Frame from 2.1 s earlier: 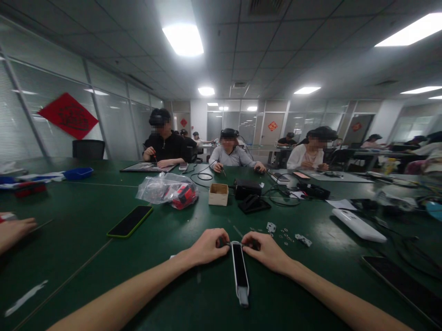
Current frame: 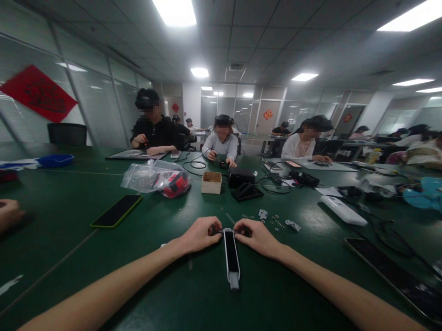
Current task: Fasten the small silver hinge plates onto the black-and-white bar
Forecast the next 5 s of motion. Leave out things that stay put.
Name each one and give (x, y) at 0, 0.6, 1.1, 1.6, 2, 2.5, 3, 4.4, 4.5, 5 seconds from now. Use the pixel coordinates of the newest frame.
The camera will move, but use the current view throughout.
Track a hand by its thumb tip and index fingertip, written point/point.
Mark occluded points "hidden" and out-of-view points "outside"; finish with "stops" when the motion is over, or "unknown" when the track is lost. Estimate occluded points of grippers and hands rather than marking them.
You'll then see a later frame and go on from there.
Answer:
small silver washer: hidden hidden hidden hidden hidden hidden (262, 210) (239, 230) stops
right hand: (236, 235)/(233, 232) (236, 235)/(234, 232) (236, 236)/(235, 232) (263, 220)/(259, 215) (288, 225)/(285, 225) (284, 226)/(283, 223) (266, 219)/(269, 222) (241, 230)/(238, 232) stops

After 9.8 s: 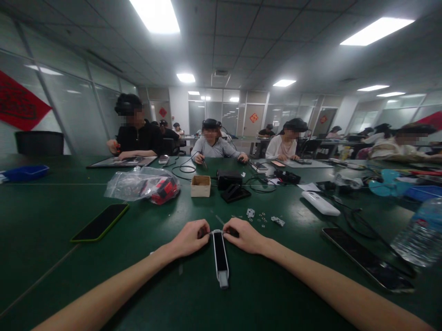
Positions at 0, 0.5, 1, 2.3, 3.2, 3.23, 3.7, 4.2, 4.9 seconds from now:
small silver washer: hidden hidden hidden (226, 225) (210, 230) (210, 229) (211, 232) (210, 231) hidden
right hand: (224, 236)/(224, 234) (257, 214)/(257, 215) (267, 219)/(266, 220) (229, 226)/(227, 227) (214, 231)/(210, 231) (214, 231)/(210, 232) (213, 231)/(213, 231) (211, 229)/(214, 231) (228, 232)/(225, 232)

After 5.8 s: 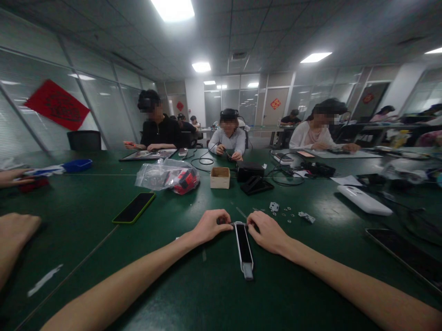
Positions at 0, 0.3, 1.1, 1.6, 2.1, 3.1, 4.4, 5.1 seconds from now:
small silver nut: hidden hidden hidden hidden hidden (265, 212) (244, 218) (248, 224)
right hand: (249, 224)/(249, 228) (249, 224)/(249, 228) (249, 224)/(249, 228) (251, 224)/(253, 223) (298, 214)/(295, 212) (269, 215)/(267, 215) (245, 217)/(245, 218) (250, 225)/(248, 226)

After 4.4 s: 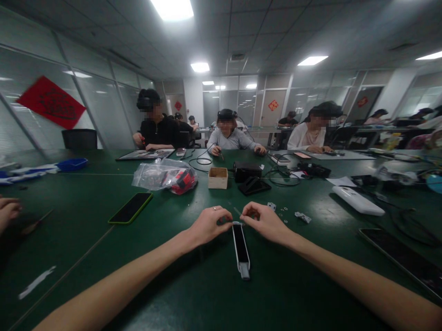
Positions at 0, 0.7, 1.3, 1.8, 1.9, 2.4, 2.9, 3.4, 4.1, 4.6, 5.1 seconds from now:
right hand: (242, 217)/(243, 217) (247, 225)/(245, 226) (247, 225)/(245, 225) (247, 224)/(245, 225) (247, 225)/(245, 225) (247, 225)/(245, 227) (247, 226)/(245, 226) (247, 225)/(245, 226) (247, 225)/(245, 226) (247, 225)/(246, 226) (265, 213)/(264, 213)

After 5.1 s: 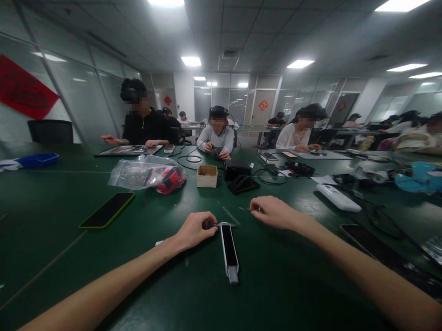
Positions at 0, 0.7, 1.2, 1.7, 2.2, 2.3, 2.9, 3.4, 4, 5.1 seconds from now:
small silver nut: hidden hidden hidden hidden hidden hidden hidden (230, 213) (225, 216) (214, 227)
left hand: (216, 229)/(217, 227) (218, 230)/(219, 227) (218, 230)/(220, 227) (219, 230)/(219, 228) (219, 230)/(219, 227) (218, 230)/(219, 227) (219, 233)/(217, 224) (229, 227)/(229, 217) (224, 222)/(225, 218) (213, 230)/(215, 228)
right hand: (254, 214)/(253, 214) (271, 215)/(269, 216) (274, 217)/(273, 219) (273, 218)/(277, 222) (275, 216)/(275, 215) (275, 216)/(274, 213) (272, 212)/(274, 211) (228, 215)/(226, 221) (227, 219)/(223, 222) (238, 227)/(236, 227)

